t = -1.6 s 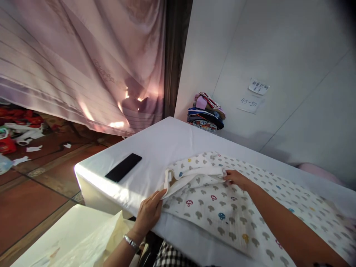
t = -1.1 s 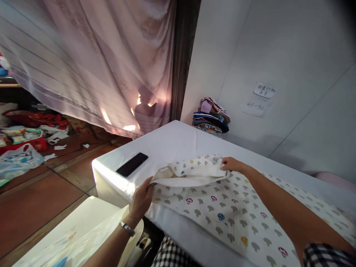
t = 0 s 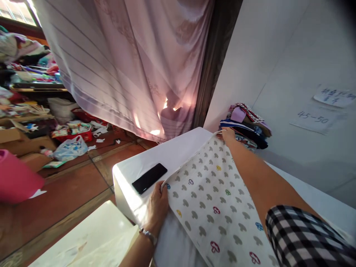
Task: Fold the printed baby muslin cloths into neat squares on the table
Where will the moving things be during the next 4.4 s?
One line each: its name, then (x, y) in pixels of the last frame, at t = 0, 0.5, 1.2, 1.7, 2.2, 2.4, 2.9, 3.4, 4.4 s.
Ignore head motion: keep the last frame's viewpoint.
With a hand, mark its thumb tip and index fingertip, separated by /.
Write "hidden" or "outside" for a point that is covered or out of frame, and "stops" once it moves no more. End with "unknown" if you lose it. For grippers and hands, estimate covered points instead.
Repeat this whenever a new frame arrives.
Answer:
white mushroom-print muslin cloth: (225, 211) (245, 206) (289, 248) outside outside outside outside outside outside
right hand: (221, 132)/(221, 128) (196, 170)/(194, 165) (190, 207)/(190, 192) outside outside outside outside outside outside

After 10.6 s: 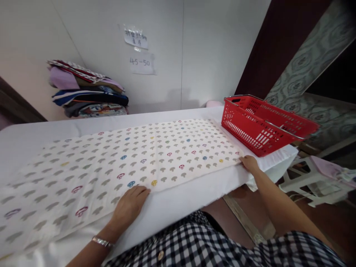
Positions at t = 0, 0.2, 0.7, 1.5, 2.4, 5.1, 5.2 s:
white mushroom-print muslin cloth: (142, 162) (143, 160) (144, 162) (142, 162) (147, 162) (139, 161) (133, 165)
left hand: (145, 195)/(149, 193) (150, 193)/(153, 190) (157, 187)/(159, 185) (153, 197)/(159, 191) (154, 194)/(157, 193) outside outside
right hand: (241, 157)/(242, 159) (231, 158)/(231, 155) (203, 172)/(199, 172) (209, 174)/(202, 172) (218, 168)/(210, 167) unknown

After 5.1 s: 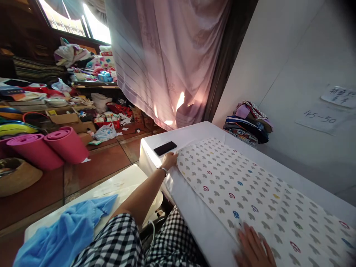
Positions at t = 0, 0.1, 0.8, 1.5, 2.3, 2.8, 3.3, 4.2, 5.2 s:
white mushroom-print muslin cloth: (259, 200) (259, 200) (261, 196) (315, 247) outside outside outside outside outside
left hand: (178, 155)/(176, 159) (179, 155)/(176, 159) (176, 155)/(175, 156) (273, 241)/(276, 240) (268, 237)/(279, 246) (265, 249)/(274, 261) (273, 262)/outside (274, 266)/outside outside

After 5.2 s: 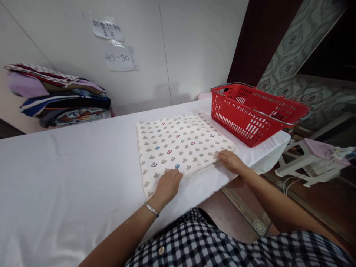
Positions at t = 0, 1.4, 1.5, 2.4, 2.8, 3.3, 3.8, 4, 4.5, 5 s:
white mushroom-print muslin cloth: (179, 146) (180, 147) (179, 147) (183, 147) (179, 146) (150, 192) (73, 69) (87, 128) (122, 169) (117, 168)
left hand: (178, 178)/(181, 179) (181, 182)/(183, 182) (179, 183)/(182, 182) (151, 190)/(144, 181) (140, 185)/(135, 172) outside unknown
right hand: (221, 160)/(216, 160) (221, 160)/(221, 163) (224, 157)/(224, 160) unknown

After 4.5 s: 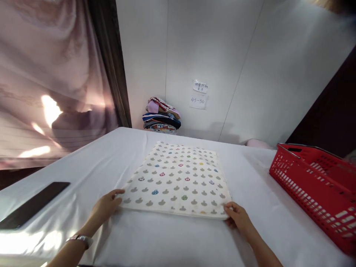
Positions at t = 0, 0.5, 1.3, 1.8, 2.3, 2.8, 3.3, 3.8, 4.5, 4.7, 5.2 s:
right hand: (224, 206)/(226, 210) (226, 192)/(224, 195) (215, 156)/(216, 156) (218, 154)/(220, 153) (218, 155)/(219, 152) (217, 157)/(221, 152) (222, 177)/(227, 171) (229, 193)/(233, 187) (232, 196)/(233, 191) (232, 197)/(232, 191) (233, 206)/(232, 190)

